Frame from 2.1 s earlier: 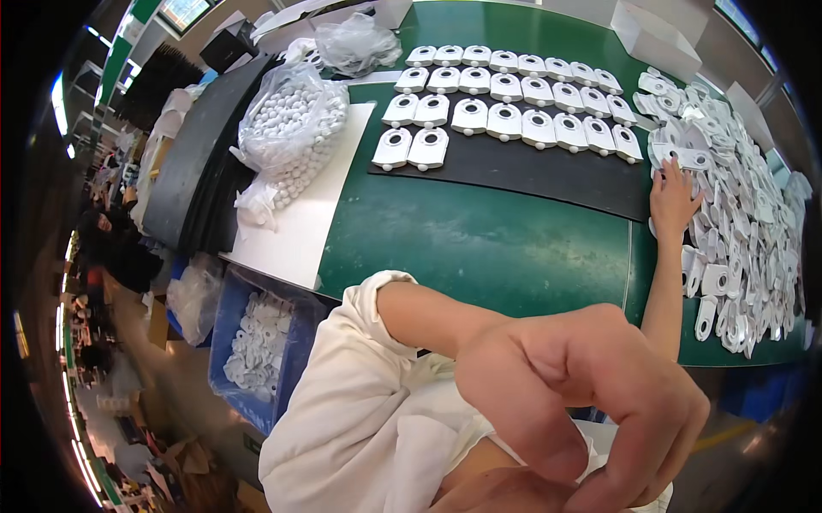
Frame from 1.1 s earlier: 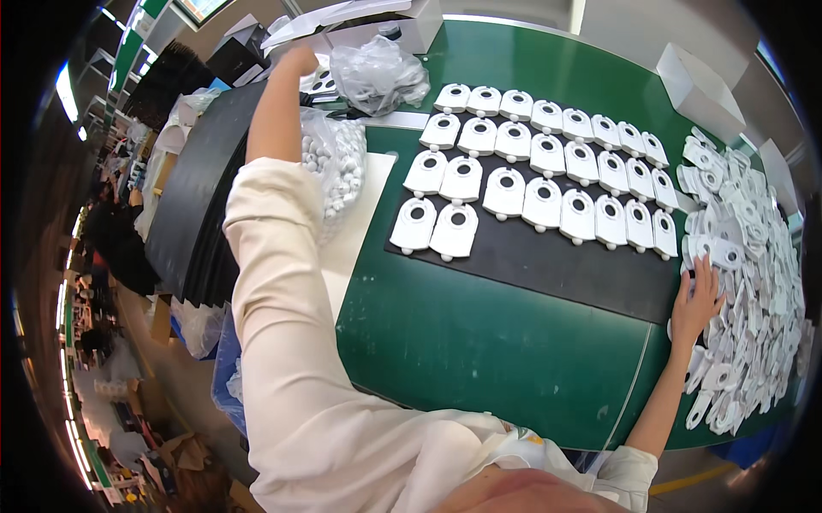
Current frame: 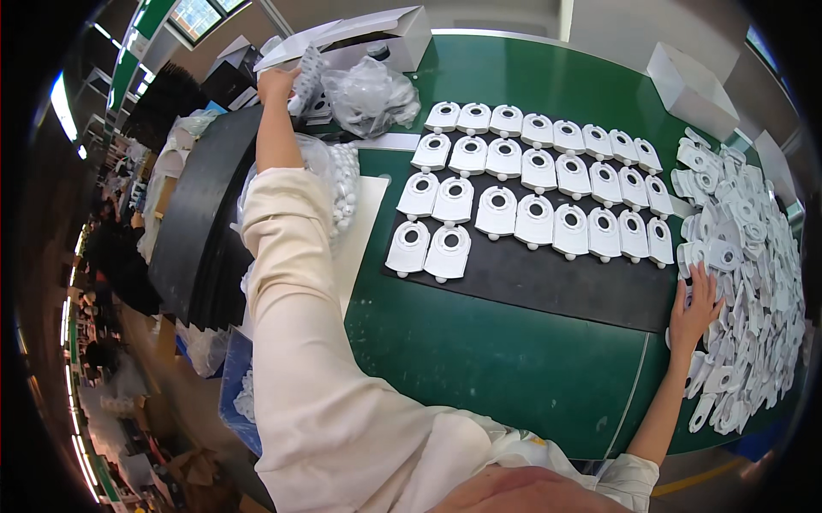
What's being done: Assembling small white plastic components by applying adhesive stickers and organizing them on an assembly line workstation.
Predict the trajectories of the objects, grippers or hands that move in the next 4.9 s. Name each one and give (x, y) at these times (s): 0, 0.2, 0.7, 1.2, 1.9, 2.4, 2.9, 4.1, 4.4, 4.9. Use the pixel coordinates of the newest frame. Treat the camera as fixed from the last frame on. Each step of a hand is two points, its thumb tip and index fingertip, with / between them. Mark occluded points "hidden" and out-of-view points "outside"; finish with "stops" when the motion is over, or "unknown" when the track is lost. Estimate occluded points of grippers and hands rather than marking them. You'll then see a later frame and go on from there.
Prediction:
white sheet of black round stickers: (306, 80) (290, 87) (196, 46) (574, 352) (542, 365) (741, 332) (541, 364) (543, 393) (541, 398) (536, 416)
left hand: (301, 71)/(290, 79) (273, 71)/(263, 78) outside (546, 406)/(548, 379) (510, 328)/(521, 300) (501, 309)/(548, 328) (511, 301)/(534, 291) (528, 331)/(537, 327) (528, 331)/(533, 330) (529, 353)/(537, 346)
right hand: (686, 285)/(694, 267) (678, 279)/(687, 261) (678, 274)/(691, 258) (583, 346)/(579, 337) (639, 322)/(640, 277) (744, 342)/(754, 313) (561, 387)/(561, 372) (597, 329)/(595, 319) (595, 332)/(594, 330) (583, 351)/(583, 352)

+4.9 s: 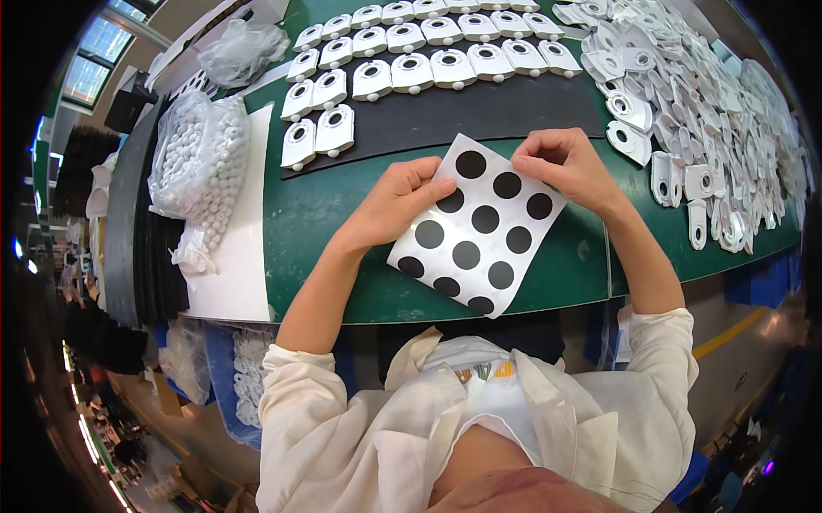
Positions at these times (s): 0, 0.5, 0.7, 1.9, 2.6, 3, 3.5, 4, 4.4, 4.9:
white sheet of black round stickers: (478, 227) (479, 230) (478, 230) (478, 223) (485, 190) (496, 182) stops
left hand: (454, 185)/(465, 181) (455, 189)/(465, 182) (454, 187)/(465, 183) (417, 150)/(419, 141) (401, 124)/(404, 114) (485, 251)/(507, 206) (486, 274)/(510, 213) unknown
right hand: (517, 164)/(519, 169) (517, 169)/(518, 172) (516, 168)/(516, 171) (516, 167)/(518, 171) (529, 145)/(530, 148) (537, 138)/(538, 141) (540, 140)/(544, 141) stops

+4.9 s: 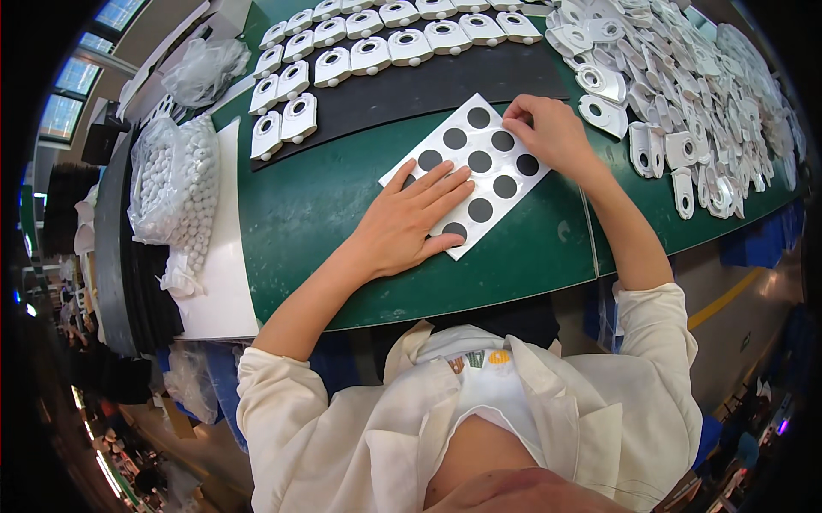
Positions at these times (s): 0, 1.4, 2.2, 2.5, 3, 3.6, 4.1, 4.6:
white sheet of black round stickers: (467, 174) (465, 174) (468, 181) (495, 181) (504, 179) (487, 202) (443, 211) (442, 203)
right hand: (511, 123)/(514, 118) (473, 234)/(436, 238) (470, 176)/(451, 156) (492, 149)/(490, 139) (465, 184)/(447, 175) (484, 134)/(480, 126) (503, 268)/(459, 233) (475, 258)/(446, 223)

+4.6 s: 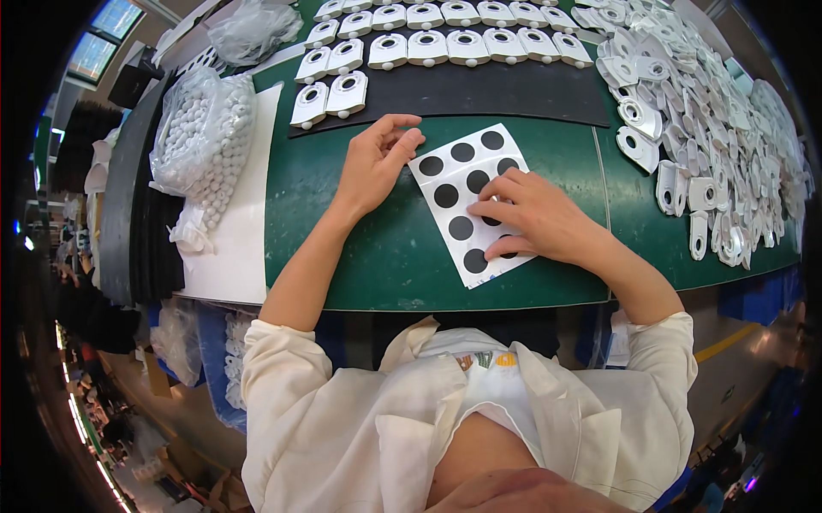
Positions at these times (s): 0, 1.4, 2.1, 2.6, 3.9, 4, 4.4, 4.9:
white sheet of black round stickers: (478, 203) (467, 192) (454, 194) (452, 194) (635, 212) (635, 198) (471, 199) (435, 182)
half sheet of black round stickers: hidden hidden hidden hidden (383, 211) (376, 212) (363, 299) (172, 57)
left hand: (413, 134)/(417, 123) (428, 152)/(432, 115) (414, 164)/(421, 141) (421, 169)/(433, 148) (435, 185)/(437, 145) (451, 247)/(440, 184) (337, 321)/(352, 308) (155, 70)/(164, 65)
right hand: (500, 261)/(478, 223) (536, 170)/(539, 171) (561, 147)/(548, 145) (555, 160)/(546, 157) (673, 247)/(707, 221) (687, 238)/(723, 221) (522, 289)/(512, 243) (488, 219)/(475, 199)

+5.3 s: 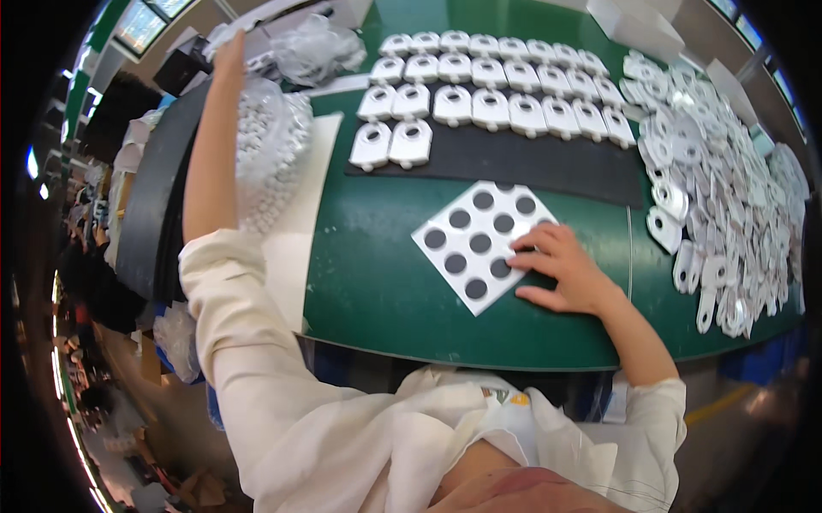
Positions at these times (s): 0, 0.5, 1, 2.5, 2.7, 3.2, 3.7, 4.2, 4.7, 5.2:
white sheet of black round stickers: (485, 244) (501, 254) (532, 263) (559, 207) (556, 208) (563, 229) (573, 256) (560, 271) (557, 282) (533, 237)
bunch of black round stickers: hidden hidden hidden hidden hidden hidden (545, 230) (542, 236) (530, 241) (532, 240)
left hand: (255, 25)/(247, 31) (480, 289)/(490, 223) (508, 214)/(501, 173) (527, 235)/(526, 226) (528, 240)/(525, 227) (526, 259)/(526, 243) (538, 276)/(535, 255) (530, 278)/(536, 250) (541, 279)/(546, 244) (511, 211)/(530, 214)
right hand: (530, 292)/(523, 265) (535, 281)/(534, 249) (560, 270)/(573, 231) (543, 256)/(549, 241) (544, 256)/(549, 244) (548, 248)/(550, 246) (556, 240)/(557, 236) (563, 241)/(565, 236) (542, 258)/(544, 253) (553, 251)/(552, 250)

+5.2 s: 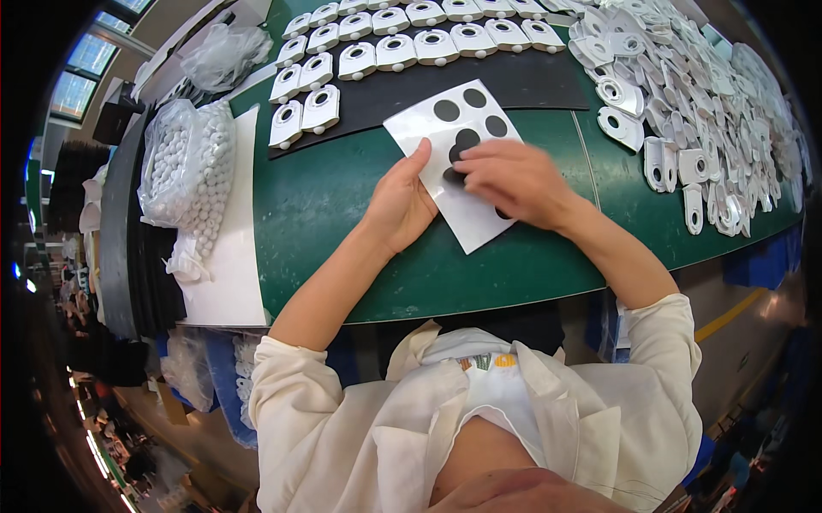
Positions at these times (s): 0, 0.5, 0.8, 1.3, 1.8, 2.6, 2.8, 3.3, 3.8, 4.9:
white sheet of black round stickers: (460, 164) (451, 157) (458, 165) (457, 174) (431, 145) (406, 139) (410, 138) (420, 142) stops
bunch of black round stickers: (459, 167) (477, 131) (511, 108) (542, 84) (541, 95) (500, 118) (538, 81) (485, 148) (460, 158) (546, 115)
left hand: (428, 143)/(454, 142) (424, 140)/(448, 136) (440, 154)/(458, 148) (439, 156)/(462, 152) (401, 130)/(440, 127) (365, 128)/(408, 111) (393, 130)/(410, 117) (461, 169)/(458, 137) (454, 163)/(470, 154) (466, 198)/(464, 175)
right hand: (488, 173)/(484, 171) (511, 137)/(512, 136) (552, 94)/(542, 95) (572, 86)/(561, 87) (555, 95)/(545, 94) (527, 107)/(519, 109) (572, 86)/(556, 85) (524, 111)/(510, 118) (484, 178)/(472, 165) (566, 107)/(558, 94)

